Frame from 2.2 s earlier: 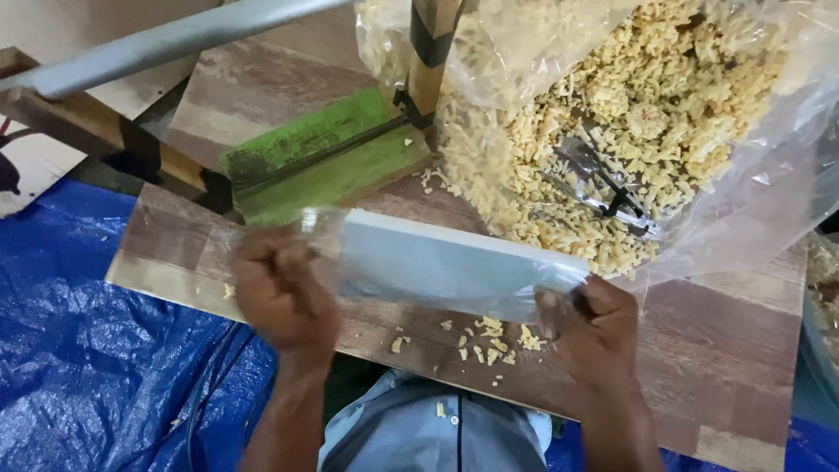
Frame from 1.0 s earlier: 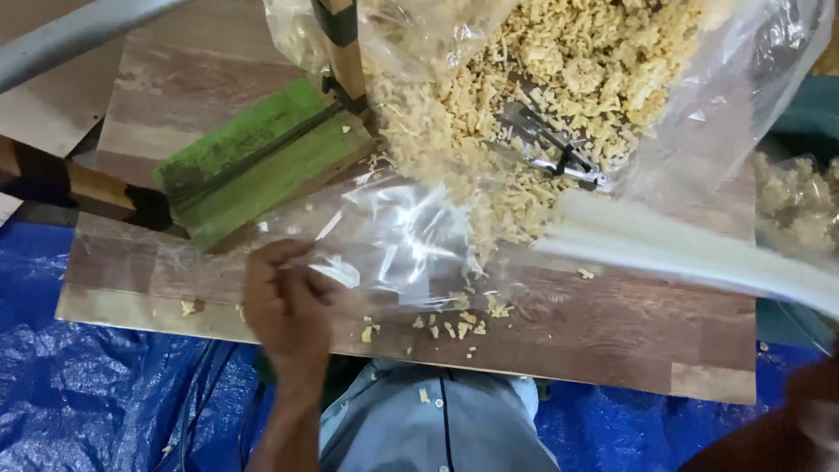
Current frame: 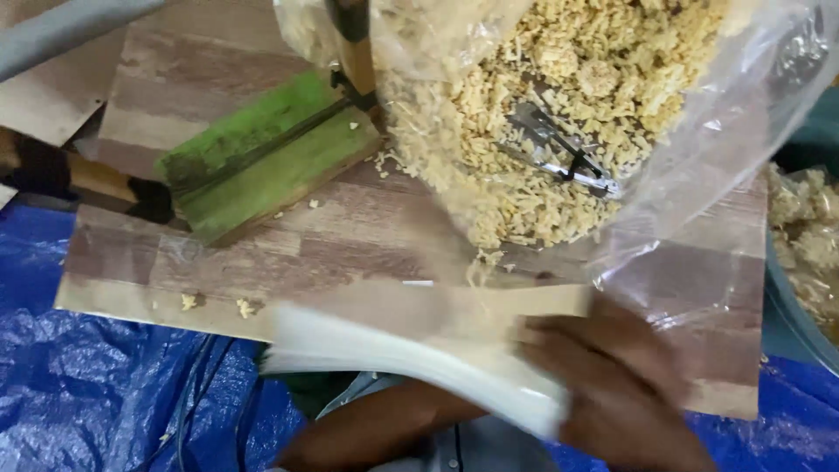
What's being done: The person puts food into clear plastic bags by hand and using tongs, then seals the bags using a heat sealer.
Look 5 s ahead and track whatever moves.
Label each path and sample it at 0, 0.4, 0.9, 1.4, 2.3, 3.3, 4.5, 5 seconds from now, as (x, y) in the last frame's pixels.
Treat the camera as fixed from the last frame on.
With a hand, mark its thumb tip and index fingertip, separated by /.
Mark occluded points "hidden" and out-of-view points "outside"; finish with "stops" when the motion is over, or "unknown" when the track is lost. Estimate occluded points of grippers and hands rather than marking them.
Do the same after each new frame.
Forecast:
stack of clear plastic bags: (426, 347) (330, 268) (338, 249) (362, 249) stops
clear plastic wrapper: (669, 286) (669, 286) (669, 286) (661, 344) (120, 376) hidden hidden hidden
left hand: (646, 367)/(642, 368) (507, 416)/(510, 392) (379, 287)/(376, 263) (446, 297)/(444, 285) (177, 380)/(185, 397) (360, 252)/(340, 209) (371, 212)/(374, 188) (362, 210)/(354, 189)
right hand: (558, 386)/(538, 340) (395, 230)/(400, 232) (559, 240)/(593, 200) (708, 323)/(746, 303) (549, 233)/(592, 184) (475, 270)/(484, 245) (444, 231)/(447, 213) (470, 221)/(464, 214)

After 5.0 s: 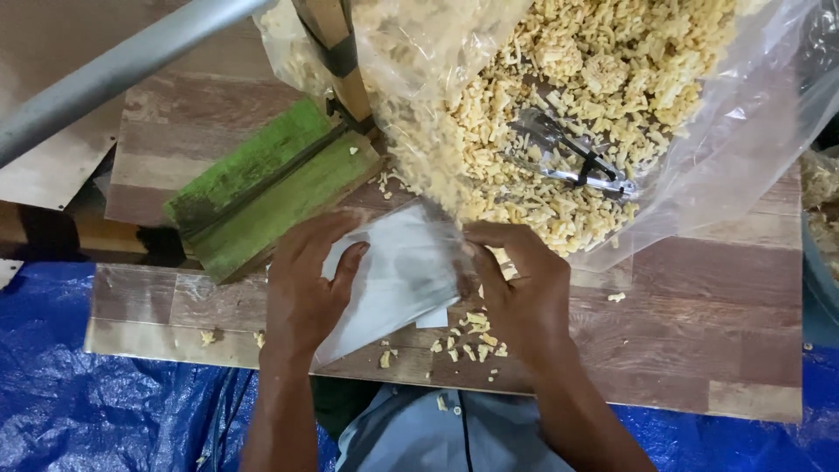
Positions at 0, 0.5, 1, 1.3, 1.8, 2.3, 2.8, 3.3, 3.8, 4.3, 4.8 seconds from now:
metal tongs: (574, 157) (574, 157) (574, 157) (574, 157) (556, 157) (591, 130) (588, 85) (624, 199) (609, 252) (605, 241) (578, 238)
small clear plastic bag: (400, 262) (403, 264) (429, 275) (438, 276) (430, 275) (445, 257) (448, 254) (460, 252) (477, 242) (487, 249) (488, 254)
left hand: (363, 241)/(353, 222) (469, 320)/(407, 260) (410, 267)/(393, 232) (437, 309)/(456, 295) (400, 293)/(425, 241) (436, 246)/(440, 227) (443, 249)/(461, 221) (466, 222)/(481, 190) (481, 229)/(499, 183) (494, 246)/(528, 188) (508, 249)/(543, 209)
right hand: (473, 246)/(466, 239) (448, 278)/(476, 258) (455, 279)/(478, 259) (473, 257)/(481, 228) (560, 200)/(576, 157) (617, 166)/(632, 125) (628, 109)/(626, 100) (677, 234)/(667, 188) (646, 289)/(628, 236) (644, 277)/(618, 213) (615, 272)/(599, 209)

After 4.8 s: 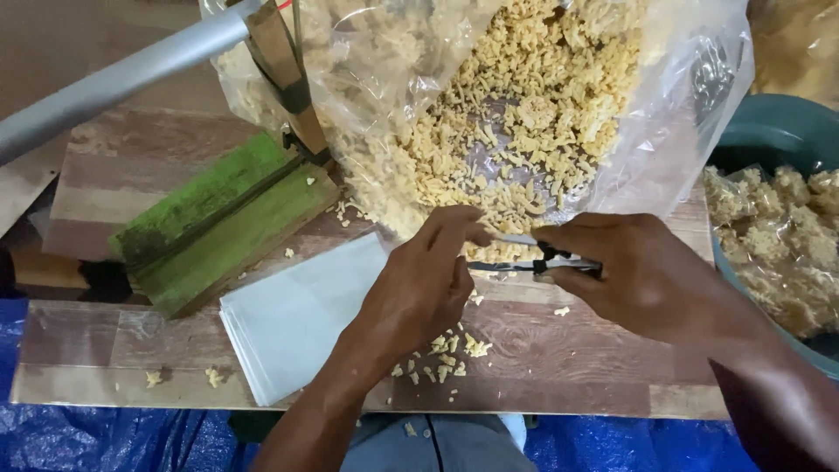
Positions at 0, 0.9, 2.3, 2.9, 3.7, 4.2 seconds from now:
metal tongs: (524, 254) (685, 25) (587, 148) (540, 157) (534, 288) (508, 288)
small clear plastic bag: (439, 269) (407, 290) (380, 283) (392, 275) (409, 271) (374, 270)
left hand: (457, 263)/(485, 225) (385, 303)/(402, 250) (361, 293)/(376, 272) (379, 267)/(396, 240) (432, 264)/(449, 188) (459, 286)/(497, 241)
right hand: (552, 279)/(535, 225) (678, 37)/(699, 56) (598, 174)/(597, 128) (567, 182)/(568, 146) (565, 311)/(538, 266) (523, 299)/(500, 274)

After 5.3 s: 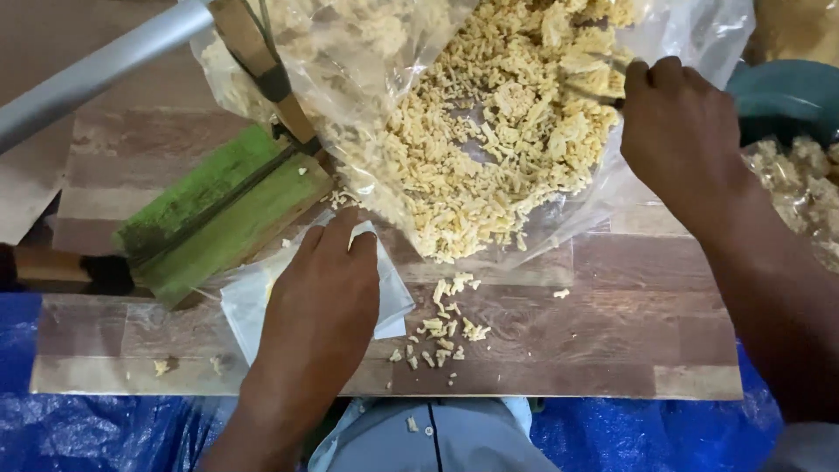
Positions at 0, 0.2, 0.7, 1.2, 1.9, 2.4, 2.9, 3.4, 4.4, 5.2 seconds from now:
metal tongs: (606, 81) (601, 70) (624, 158) (497, 248) (559, 186) (495, 181) stops
small clear plastic bag: (295, 269) (286, 268) (335, 244) (338, 249) (371, 199) (377, 194) (350, 193) (338, 219) (293, 229) (259, 237)
left hand: (339, 276)/(363, 251) (332, 274)/(362, 228) (396, 206)/(423, 180) (404, 228)/(442, 178) (371, 184)/(397, 134) (366, 186)/(364, 121) (299, 184)/(254, 128) (300, 215)/(299, 204) (246, 221)/(248, 211) (156, 212)/(177, 198)
right hand: (656, 108)/(648, 91) (651, 94)/(647, 93) (664, 195)/(632, 178) (527, 277)/(510, 243) (583, 234)/(576, 187) (434, 226)/(456, 186) (440, 173)/(438, 170) (394, 191)/(393, 194) (325, 193)/(328, 204) (307, 153)/(298, 162)

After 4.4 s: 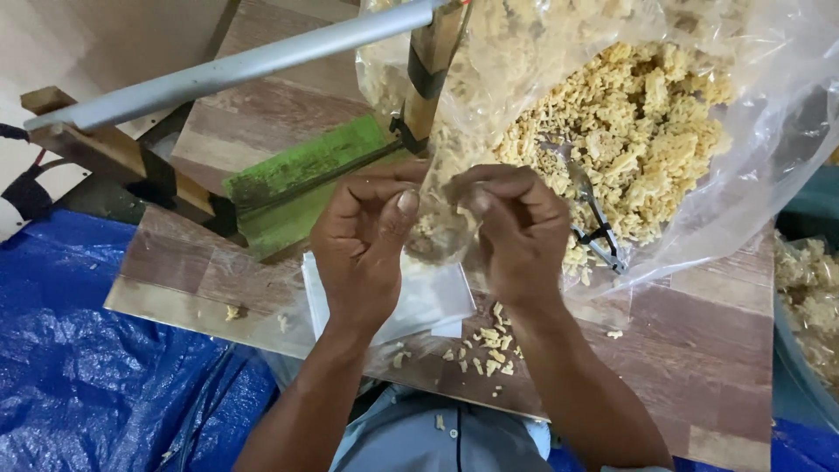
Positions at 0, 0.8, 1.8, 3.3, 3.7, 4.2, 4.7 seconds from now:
small clear plastic bag: (439, 216) (393, 217) (344, 204) (320, 163) (317, 159) (317, 155) (360, 230)
left hand: (410, 199)/(408, 192) (320, 174)/(341, 166) (286, 183)/(271, 183) (208, 136)/(235, 135) (200, 133)/(227, 129) (198, 123)/(226, 124) (275, 202)/(279, 190)
right hand: (471, 191)/(470, 201) (451, 154)/(443, 160) (378, 161)/(376, 152) (378, 85)/(370, 98) (371, 82)/(363, 93) (368, 74)/(362, 83) (426, 169)/(412, 169)

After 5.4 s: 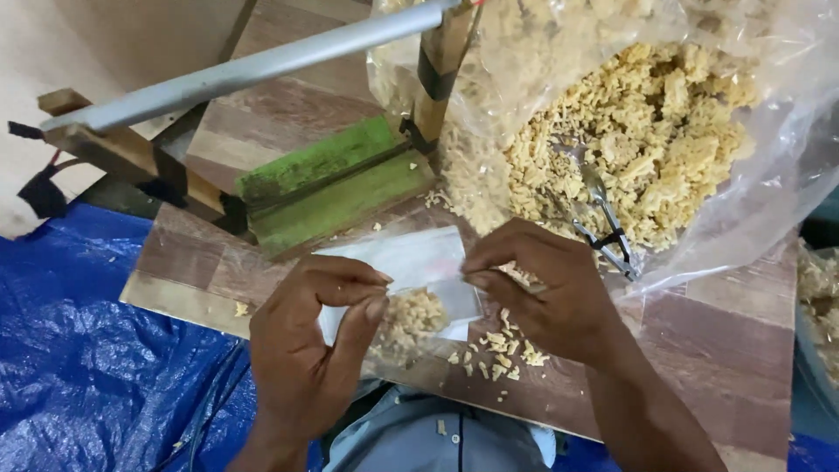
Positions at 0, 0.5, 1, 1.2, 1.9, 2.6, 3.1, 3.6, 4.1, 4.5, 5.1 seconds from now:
metal tongs: (599, 219) (599, 219) (599, 219) (599, 219) (599, 219) (599, 219) (599, 219) (599, 219) (599, 219) (599, 219) (672, 202)
small clear plastic bag: (413, 317) (464, 326) hidden hidden hidden hidden hidden hidden hidden hidden hidden
small clear plastic bag: hidden hidden hidden hidden (408, 277) (409, 285) (412, 276) (430, 252) (473, 267) (460, 270) (464, 278)
left hand: (375, 293)/(376, 292) (469, 298)/(466, 298) (434, 303)/(416, 252) (447, 325)/(413, 251) (403, 305)/(384, 254) (410, 257)/(409, 249) (414, 253)/(407, 243) (479, 286)/(454, 234) (457, 299)/(471, 261) (446, 315)/(482, 276) (451, 282)/(475, 245)
right hand: (471, 274)/(465, 267) (499, 306)/(494, 286) unknown

